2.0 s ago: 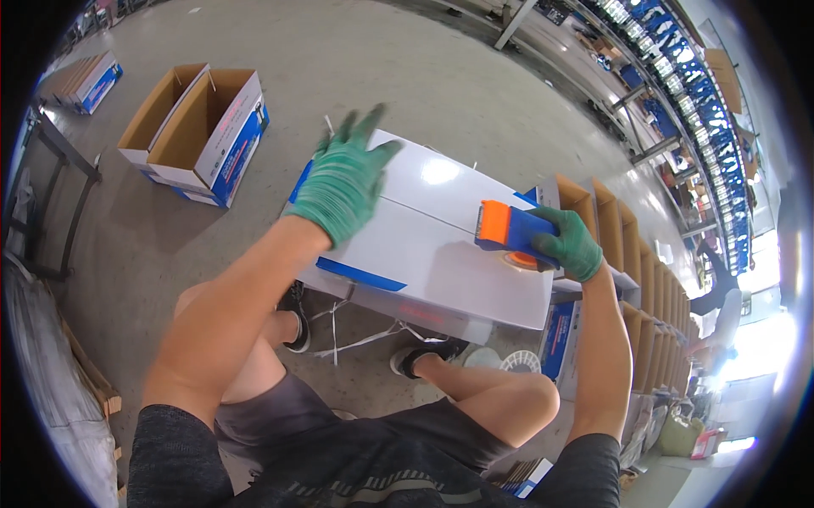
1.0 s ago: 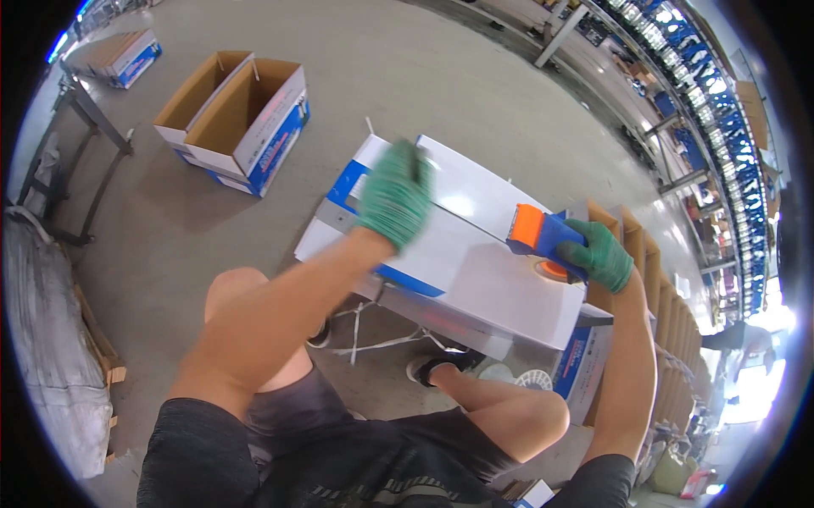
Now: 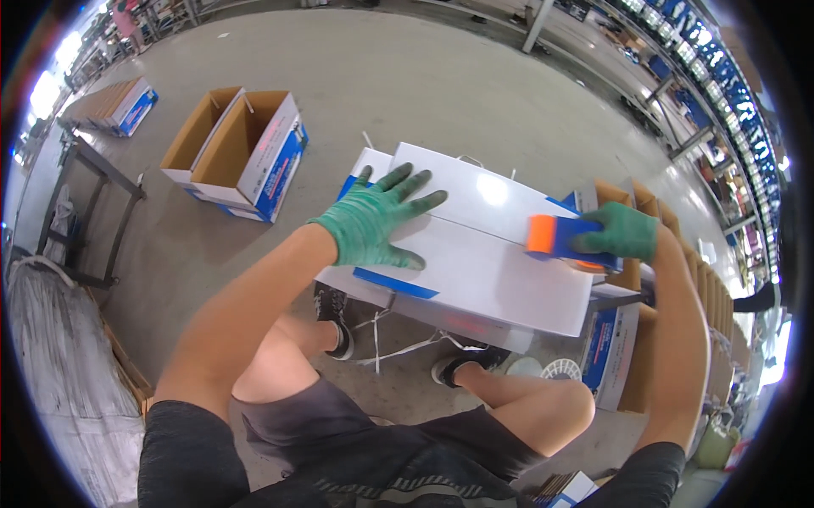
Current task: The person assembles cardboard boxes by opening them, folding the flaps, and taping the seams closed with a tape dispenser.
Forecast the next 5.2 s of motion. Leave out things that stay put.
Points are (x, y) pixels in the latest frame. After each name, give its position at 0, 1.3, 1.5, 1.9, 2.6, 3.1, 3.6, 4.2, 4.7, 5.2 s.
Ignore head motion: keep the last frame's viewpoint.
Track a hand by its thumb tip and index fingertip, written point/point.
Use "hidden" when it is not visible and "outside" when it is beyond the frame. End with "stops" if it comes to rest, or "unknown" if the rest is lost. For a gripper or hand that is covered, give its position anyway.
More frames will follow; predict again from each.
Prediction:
blue and orange tape dispenser: (563, 240) (585, 365) (572, 379) hidden hidden hidden (577, 374) stops
white and blue cardboard box: (468, 241) (483, 241) (485, 244) (476, 241) (425, 150) (304, 135) (292, 173) (268, 162) (223, 150) (223, 150)
white and blue cardboard box: (252, 154) (252, 154) (252, 154) (252, 154) (252, 154) (252, 154) (252, 154) (213, 131) (178, 130) (178, 130)
white and blue cardboard box: (200, 132) (200, 132) (200, 132) (200, 132) (200, 132) (200, 132) (200, 132) (183, 122) (156, 124) (156, 124)
left hand: (414, 264)/(444, 192) (595, 294)/(583, 281) (589, 264)/(604, 253) (406, 185)/(390, 155) (267, 137)/(295, 168) (219, 192)/(233, 195) (270, 217)/(262, 220) (270, 193)/(275, 184) (306, 208)/(297, 201) (365, 210)/(347, 204)
right hand: (581, 248)/(584, 239) (577, 368)/(596, 357) (570, 377)/(587, 367) (586, 262)/(581, 263) (552, 252)/(565, 202) (520, 211)/(523, 174) (508, 256)/(502, 234) (501, 280)/(493, 266) (537, 297)/(535, 287) (528, 331)/(524, 319)

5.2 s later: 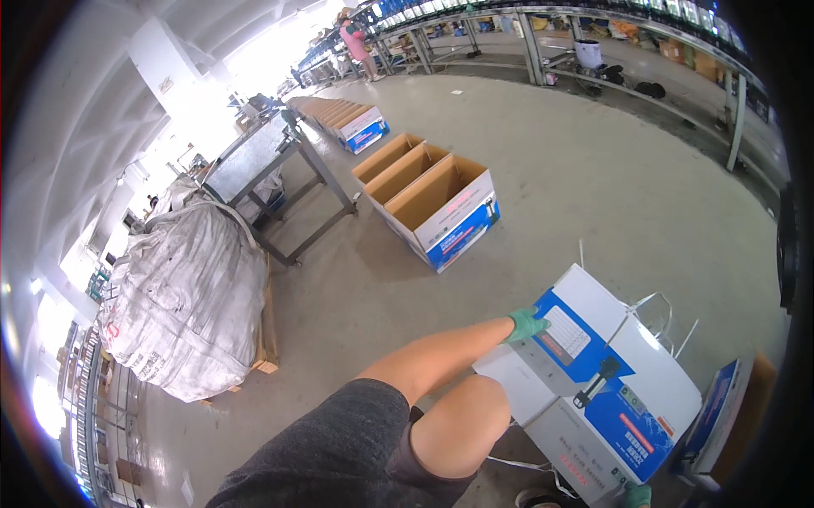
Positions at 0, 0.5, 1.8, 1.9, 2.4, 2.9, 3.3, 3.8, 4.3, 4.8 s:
white and blue cardboard box: (591, 381) (634, 350) (626, 384) (639, 383) (633, 389) (631, 388) (614, 402) (622, 397) (628, 405) (627, 405)
left hand: (549, 324)/(537, 310) (537, 238)/(535, 240) (556, 229)/(552, 190) (575, 238)/(584, 196) (614, 355)/(604, 257) (591, 349)/(591, 284) (581, 371)/(594, 286) (599, 332)/(613, 304) (588, 329)/(608, 303) (589, 337)/(609, 308)
right hand: (620, 496)/(626, 483) (675, 472)/(686, 455) unknown

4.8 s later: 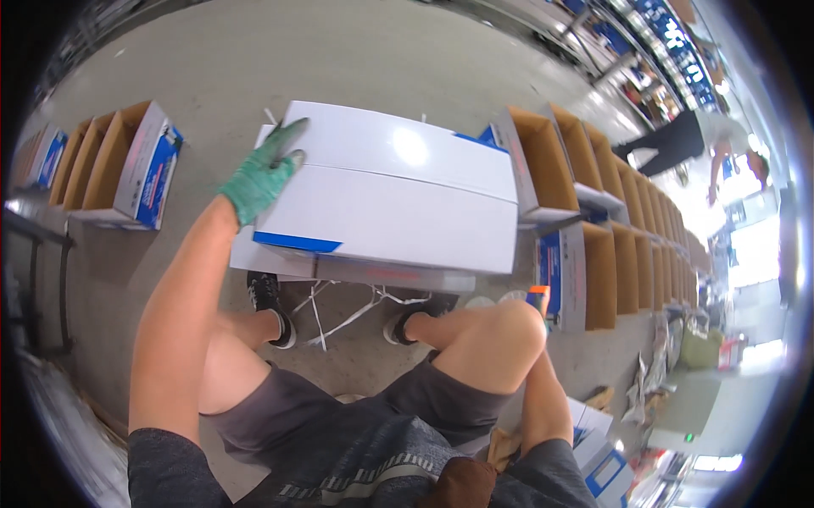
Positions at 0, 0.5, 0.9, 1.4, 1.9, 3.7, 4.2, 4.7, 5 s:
blue and orange tape dispenser: (537, 300) (415, 156) (418, 166) (418, 165) (398, 154) (540, 205) (540, 262) (530, 300) (530, 300)
white and blue cardboard box: (392, 190) (373, 190) (359, 193) (353, 191) (353, 191) (408, 195) (397, 195) (388, 197) (383, 193)
left hand: (303, 157)/(307, 124) (306, 159)/(310, 124) (304, 133)/(309, 105) (393, 151)/(406, 178) (237, 133)/(240, 140) (491, 236)/(509, 209) (521, 234)/(510, 219) (324, 163)/(340, 118) (286, 131)/(290, 132)
right hand: (536, 294)/(544, 285) (445, 145)/(436, 129) (461, 169)/(451, 152) (466, 167)/(452, 154) (435, 159)/(434, 141) (530, 218)/(534, 209) (526, 276)/(541, 260) (548, 253)/(547, 247) (495, 194)/(496, 195)

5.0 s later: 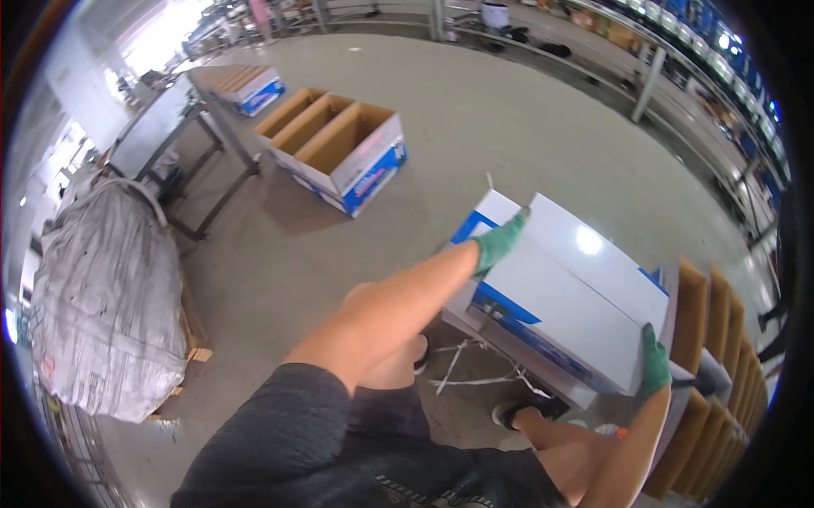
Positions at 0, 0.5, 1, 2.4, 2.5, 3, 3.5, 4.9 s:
white and blue cardboard box: (572, 292) (552, 218) (404, 175) (354, 154) stops
white and blue cardboard box: (490, 324) (490, 324) (490, 324) (521, 301) (523, 301) (568, 241) (569, 285) (588, 270)
left hand: (529, 209)/(523, 209) (442, 160)/(454, 182) (328, 196)/(333, 204) (440, 234)/(439, 227) (456, 245)/(454, 237) (471, 157)/(458, 165) (479, 144)/(451, 136) (553, 233)/(535, 173)
right hand: (646, 329)/(645, 332) (634, 335)/(643, 294) (597, 315)/(602, 274) (602, 369)/(609, 362) (591, 381)/(596, 375) (639, 353)/(639, 343) (687, 353)/(686, 340) (624, 330)/(643, 313)

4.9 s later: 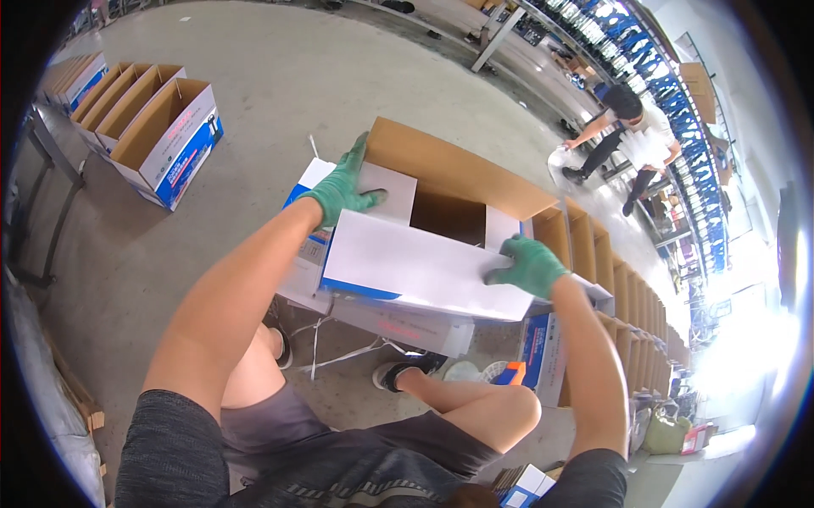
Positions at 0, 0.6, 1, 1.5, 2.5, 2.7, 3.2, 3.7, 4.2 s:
blue and orange tape dispenser: (510, 375) (510, 375) (510, 375) (510, 375) (536, 357) (561, 268) (462, 238) stops
white and blue cardboard box: (432, 229) (427, 245) (413, 250) (416, 251) (425, 251) (421, 251) (404, 247) (396, 245) (396, 245)
left hand: (386, 197)/(361, 133) (375, 233)/(358, 154) (369, 194)/(369, 171) (360, 196)/(365, 173) (355, 197)/(361, 171) (358, 199)/(363, 172) (363, 201)/(367, 173) (422, 212)/(428, 240) (438, 219)/(449, 235)
right hand: (487, 285)/(503, 262) (522, 245)/(525, 220) (506, 262)/(503, 249) (500, 272)/(502, 247) (524, 357)/(537, 348) (570, 280)/(568, 263) (478, 243)/(468, 226) (485, 247)/(472, 229) (487, 246)/(472, 228)

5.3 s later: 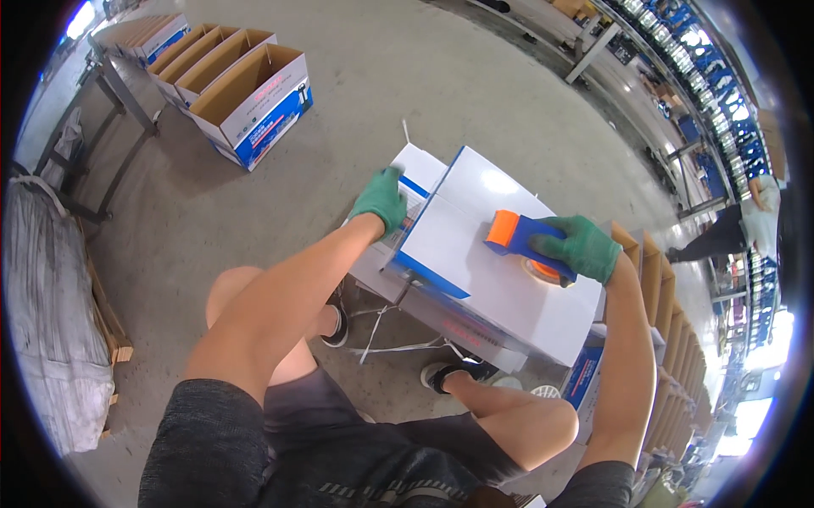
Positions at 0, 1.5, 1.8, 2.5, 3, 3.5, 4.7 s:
blue and orange tape dispenser: (528, 241) (584, 339) (560, 400) (563, 397) stops
white and blue cardboard box: (493, 254) (517, 271) (516, 270) (509, 262) (516, 210) (338, 86) (262, 98)
white and blue cardboard box: (401, 210) (401, 210) (401, 210) (401, 210) (401, 210) (401, 210) (470, 264)
left hand: (414, 189)/(410, 172) (587, 341)/(578, 326) (591, 321)/(596, 316) (454, 176)/(451, 175) (379, 115)/(399, 152) (219, 119)/(233, 126) (369, 215)/(359, 207)
right hand: (534, 241)/(536, 234) (574, 350)/(584, 340) (548, 403)/(568, 401) (586, 291)/(567, 303) (583, 336)/(596, 290) (558, 276)/(566, 234) (519, 340)/(526, 333)

